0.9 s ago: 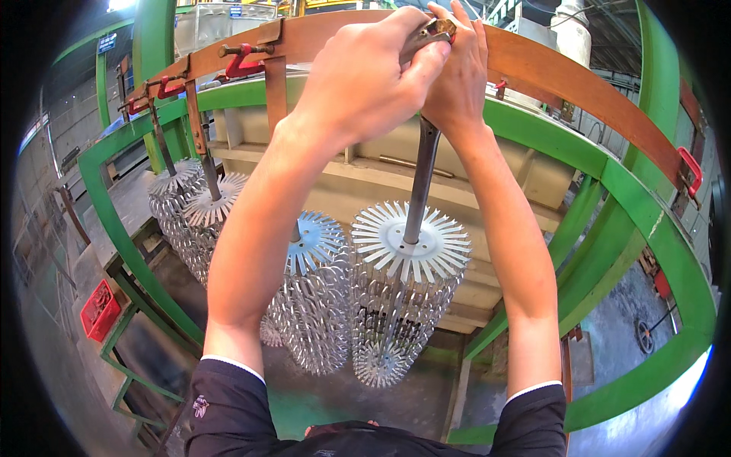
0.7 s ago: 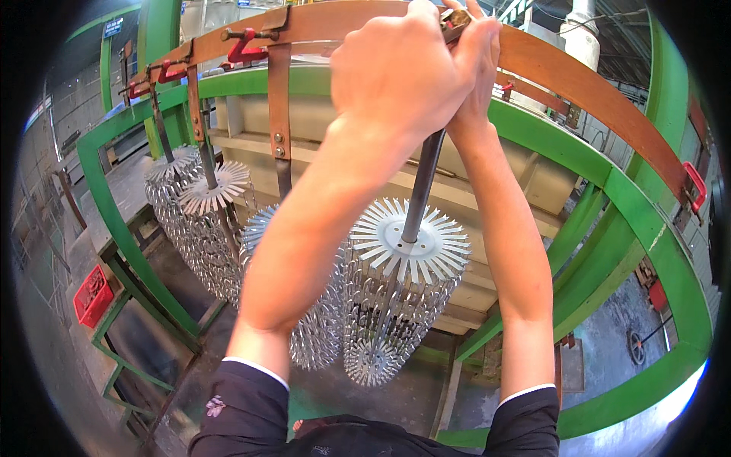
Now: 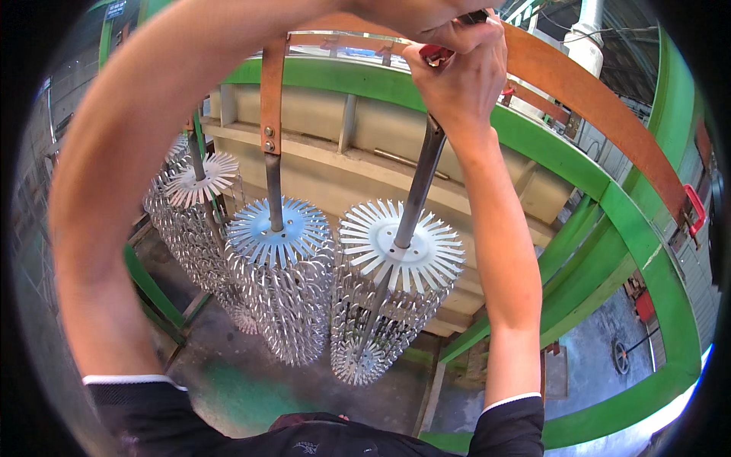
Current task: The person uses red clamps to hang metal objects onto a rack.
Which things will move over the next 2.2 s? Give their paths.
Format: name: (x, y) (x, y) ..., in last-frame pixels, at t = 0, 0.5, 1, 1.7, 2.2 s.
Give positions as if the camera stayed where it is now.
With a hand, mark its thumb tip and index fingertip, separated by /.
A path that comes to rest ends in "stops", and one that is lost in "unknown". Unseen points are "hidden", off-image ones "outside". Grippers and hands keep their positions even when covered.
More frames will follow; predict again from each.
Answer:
red C-clamp with metal screw handle: (445, 43) (453, 46) (469, 27) (455, 29) (465, 25)
left hand: (479, 29)/outside (469, 63)/outside (487, 24)/(436, 14) (502, 45)/(451, 17) (474, 21)/(436, 13)
right hand: (414, 46)/(447, 25) (424, 41)/(452, 10) (424, 27)/outside (417, 34)/(445, 10) (409, 32)/(459, 5)

